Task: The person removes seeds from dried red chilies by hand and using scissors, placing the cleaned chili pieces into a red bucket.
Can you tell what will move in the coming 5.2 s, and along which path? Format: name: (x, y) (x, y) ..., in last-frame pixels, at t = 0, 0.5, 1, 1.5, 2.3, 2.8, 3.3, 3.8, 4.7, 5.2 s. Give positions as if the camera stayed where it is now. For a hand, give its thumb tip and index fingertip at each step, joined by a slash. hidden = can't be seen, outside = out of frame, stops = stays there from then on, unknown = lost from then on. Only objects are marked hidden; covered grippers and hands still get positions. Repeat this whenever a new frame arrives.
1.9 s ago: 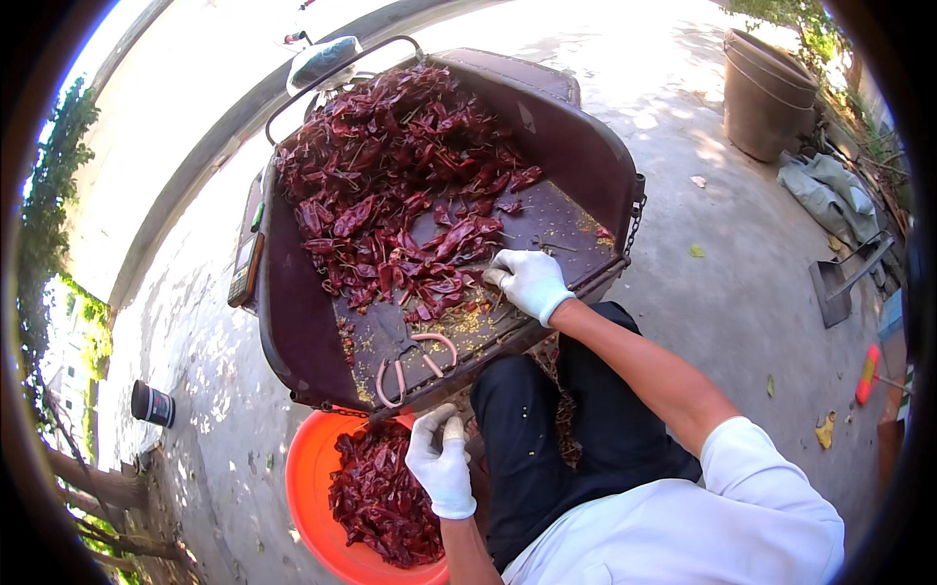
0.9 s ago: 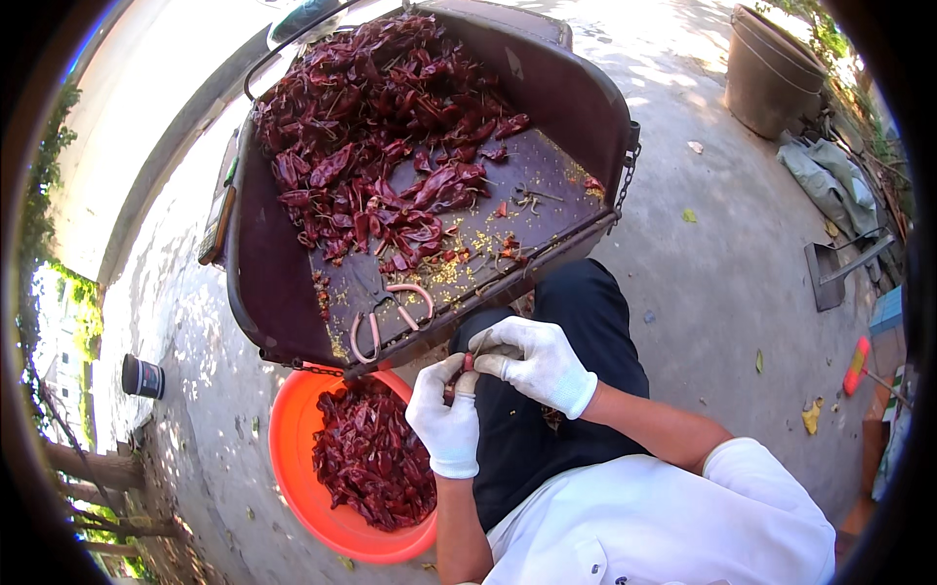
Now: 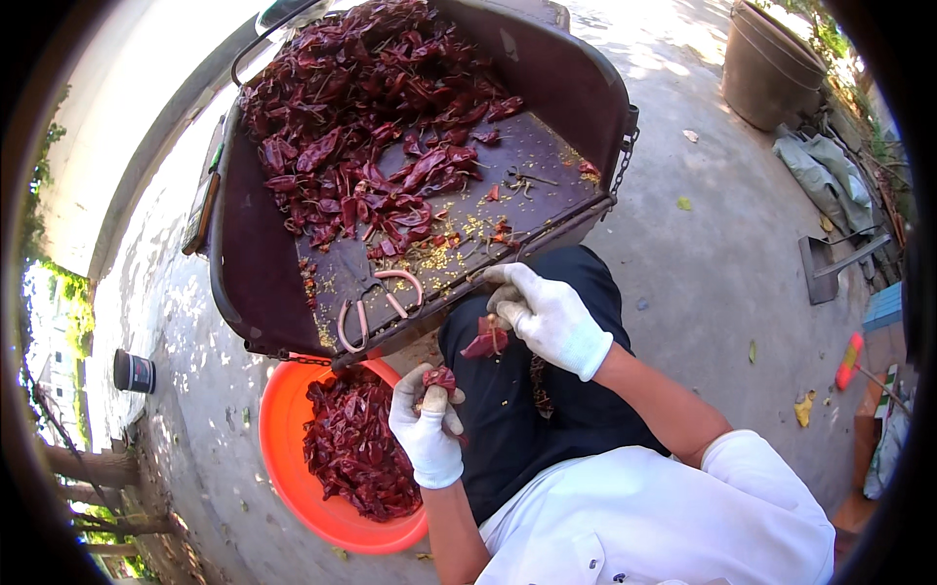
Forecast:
pink-handled scissors: (370, 287) (370, 287) (370, 287) (370, 287) (370, 287) (374, 299) (364, 305) (419, 359) (468, 378) (458, 379)
small dried red chili piece: (438, 380) (446, 377) (455, 391) (445, 392) hidden hidden hidden hidden hidden hidden
handful of dried red chilies: (486, 339) (478, 357) (474, 363) (431, 380) (471, 265) (480, 292) (475, 287) (472, 289) (474, 300) (477, 302)
left hand: (435, 386)/(431, 375) (443, 383)/(431, 366) (455, 397)/(442, 380) (447, 399)/(435, 387) (346, 420)/(341, 413) (388, 330)/(350, 325) (381, 333)/(340, 320) (421, 371)/(390, 337) (473, 385)/(456, 364) (459, 393)/(447, 370)
right hand: (500, 304)/(489, 285) (490, 341)/(491, 322) (486, 370)/(482, 352) (464, 398)/(456, 377) (489, 244)/(471, 250) (475, 275)/(465, 269) (474, 292)/(454, 273) (477, 295)/(460, 279) (479, 305)/(463, 295) (483, 306)/(465, 295)

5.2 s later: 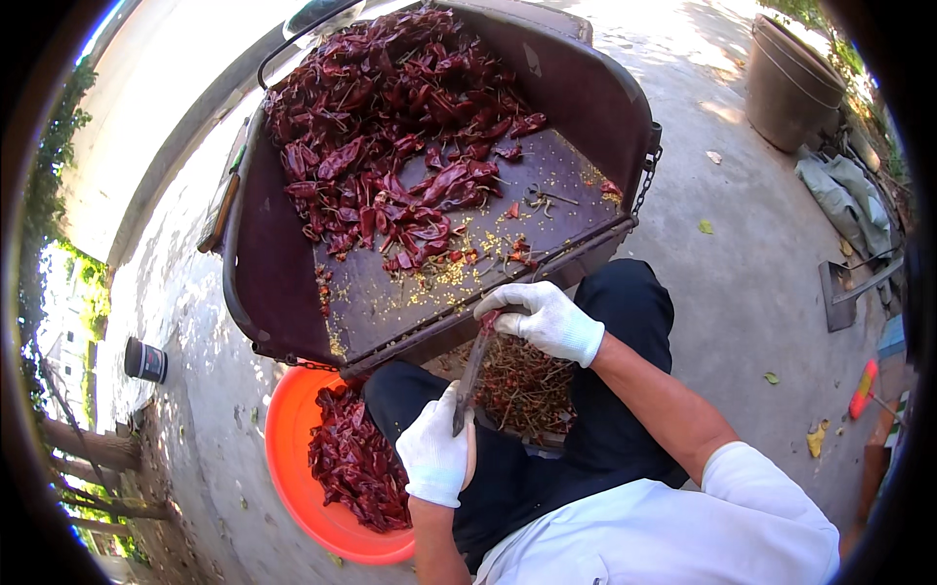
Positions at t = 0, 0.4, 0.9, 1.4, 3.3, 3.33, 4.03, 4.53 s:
pink-handled scissors: (466, 398) (461, 405) (466, 413) (482, 401) (479, 365) (478, 365) (380, 355) (379, 318)
handful of dried red chilies: (490, 320) (495, 332) (496, 343) (489, 339) (485, 333) (483, 334) (473, 301) hidden
left hand: (467, 412)/(456, 388) (462, 419)/(456, 395) (472, 423)/(468, 399) (491, 398)/(481, 384) (480, 358)/(466, 338) (480, 359)/(465, 340) (381, 344)/(354, 326) (416, 263)/(411, 253)
right hand: (496, 325)/(479, 313) (501, 338)/(484, 328) (502, 352)/(486, 345) (493, 337)/(478, 335) (484, 341)/(475, 340) (484, 341)/(475, 340) (472, 293)/(458, 288) (446, 312)/(436, 317)

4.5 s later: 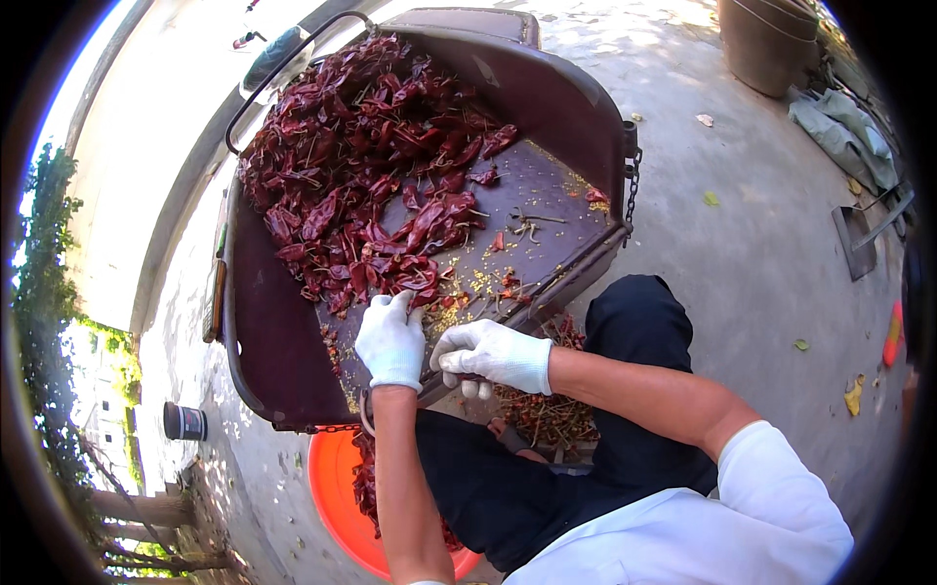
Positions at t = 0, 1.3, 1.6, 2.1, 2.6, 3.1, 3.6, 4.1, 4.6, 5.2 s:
handful of dried red chilies: hidden (453, 333) (462, 346) (459, 355) (469, 346) (456, 325) (469, 347) (464, 362) (468, 364) (467, 373)
left hand: (412, 311)/(405, 301) (438, 349)/(433, 345) (453, 351)/(443, 350) (368, 344)/(382, 341) (415, 288)/(409, 279) (431, 343)/(426, 336) (456, 371)/(448, 349) (410, 355)/(425, 354) (392, 311)/(386, 309) (406, 301)/(401, 301)
right hand: (445, 364)/(437, 368) (458, 346)/(456, 328) (470, 354)/(471, 344) (459, 363)/(465, 361) (472, 360)/(455, 354) (442, 348)/(455, 306) (470, 363)/(477, 339) (466, 386)/(459, 364) (465, 380)/(463, 367) (469, 388)/(460, 376)

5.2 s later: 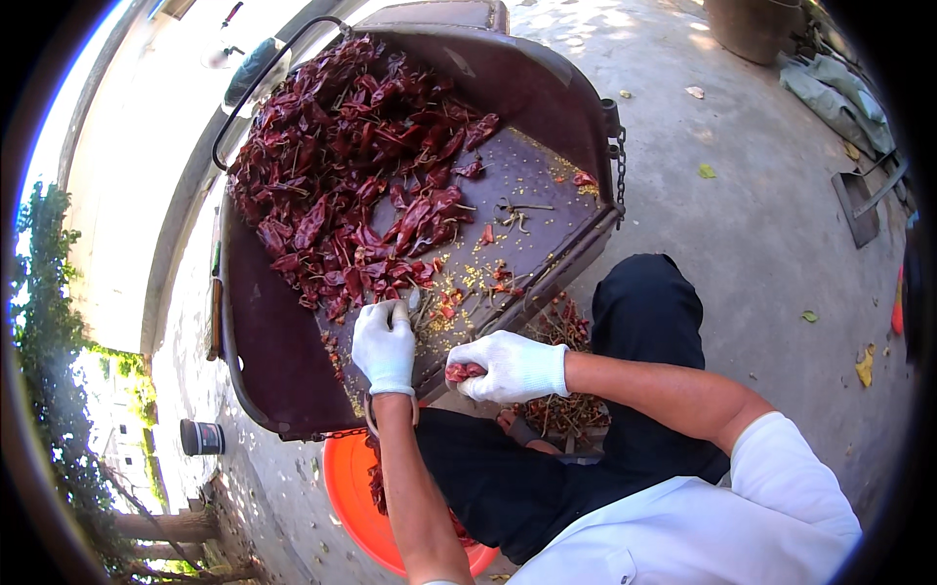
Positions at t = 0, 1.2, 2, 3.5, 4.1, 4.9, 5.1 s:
handful of dried red chilies: (464, 373) (466, 354) (469, 345) (569, 270) (607, 265) (529, 336) (503, 354)
left hand: (401, 305)/(395, 305) (388, 315)/(382, 309) (443, 364)/(435, 361) (570, 378)/(576, 364) (580, 378)/(577, 371) (507, 371)/(475, 357) (488, 374)/(475, 366)
right hand: (466, 388)/(458, 376) (458, 376)/(459, 368) (464, 355)/(460, 337) (552, 276)/(532, 256) (589, 275)/(569, 255) (522, 350)/(510, 334) (499, 369)/(488, 349)

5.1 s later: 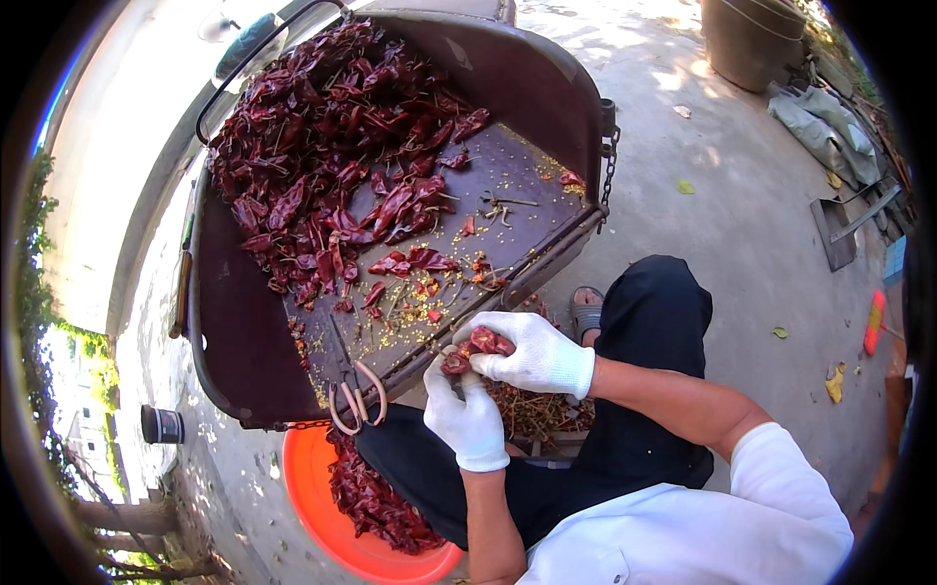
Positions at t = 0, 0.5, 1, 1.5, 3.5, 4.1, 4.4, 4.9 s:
handful of dried red chilies: (482, 347) (473, 351) (480, 367) (485, 353) (510, 463) (522, 415) (542, 371) (583, 288)
left hand: (464, 366)/(452, 357) (466, 369)/(451, 353) (450, 369)/(441, 362) (426, 371)/(435, 366) (553, 346)/(550, 324) (542, 361)/(537, 347) (517, 389)/(515, 378) (553, 403)/(554, 388)
right hand: (478, 361)/(466, 340) (464, 375)/(458, 342) (476, 377)/(465, 353) (465, 371)/(463, 371) (519, 454)/(519, 450) (527, 415)/(526, 404) (547, 380)/(528, 352) (570, 303)/(560, 283)

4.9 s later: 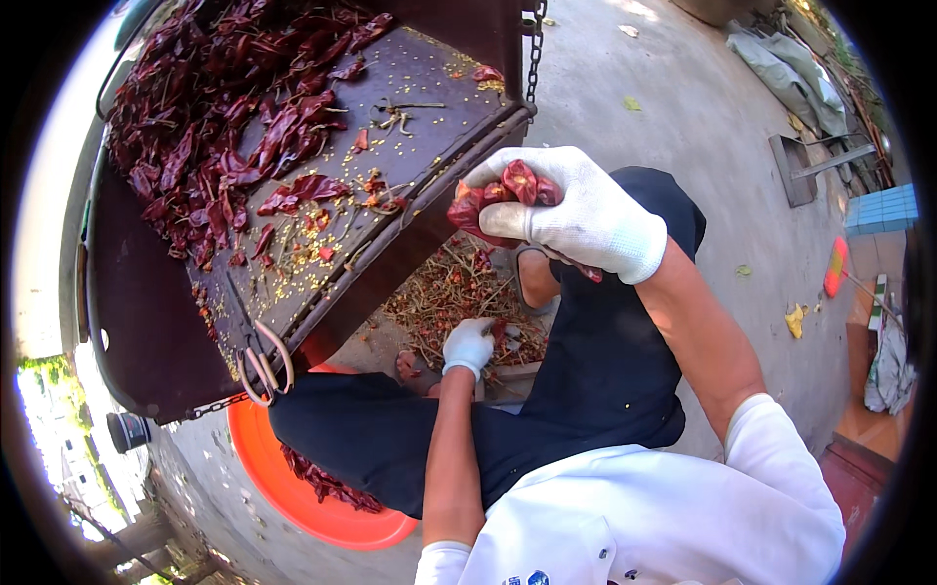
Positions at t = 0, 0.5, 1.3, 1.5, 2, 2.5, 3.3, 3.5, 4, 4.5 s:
handful of dried red chilies: (502, 200) (537, 177) (526, 184) (513, 185) (466, 241) (453, 397) (460, 407) (441, 415) (409, 409) (284, 352)
slender dried red chili: hidden hidden hidden hidden (451, 299) (387, 412) (359, 451) (362, 445) (375, 442) hidden
left hand: (490, 335)/(490, 319) (486, 328)/(476, 320) (397, 308)/(383, 313) (414, 308)/(404, 316) (457, 312)/(458, 305) (410, 396)/(417, 390) (349, 444)/(373, 396) (308, 467)/(342, 375) (351, 464)/(352, 371) (365, 431)/(359, 401)
right hand: (484, 221)/(472, 196) (508, 203)/(507, 166) (483, 219)/(488, 174) (470, 221)/(480, 175) (450, 275)/(439, 234) (464, 398)/(408, 373) (439, 431)/(435, 419) (425, 429)/(430, 426) (396, 397)/(401, 407) (261, 374)/(269, 355)

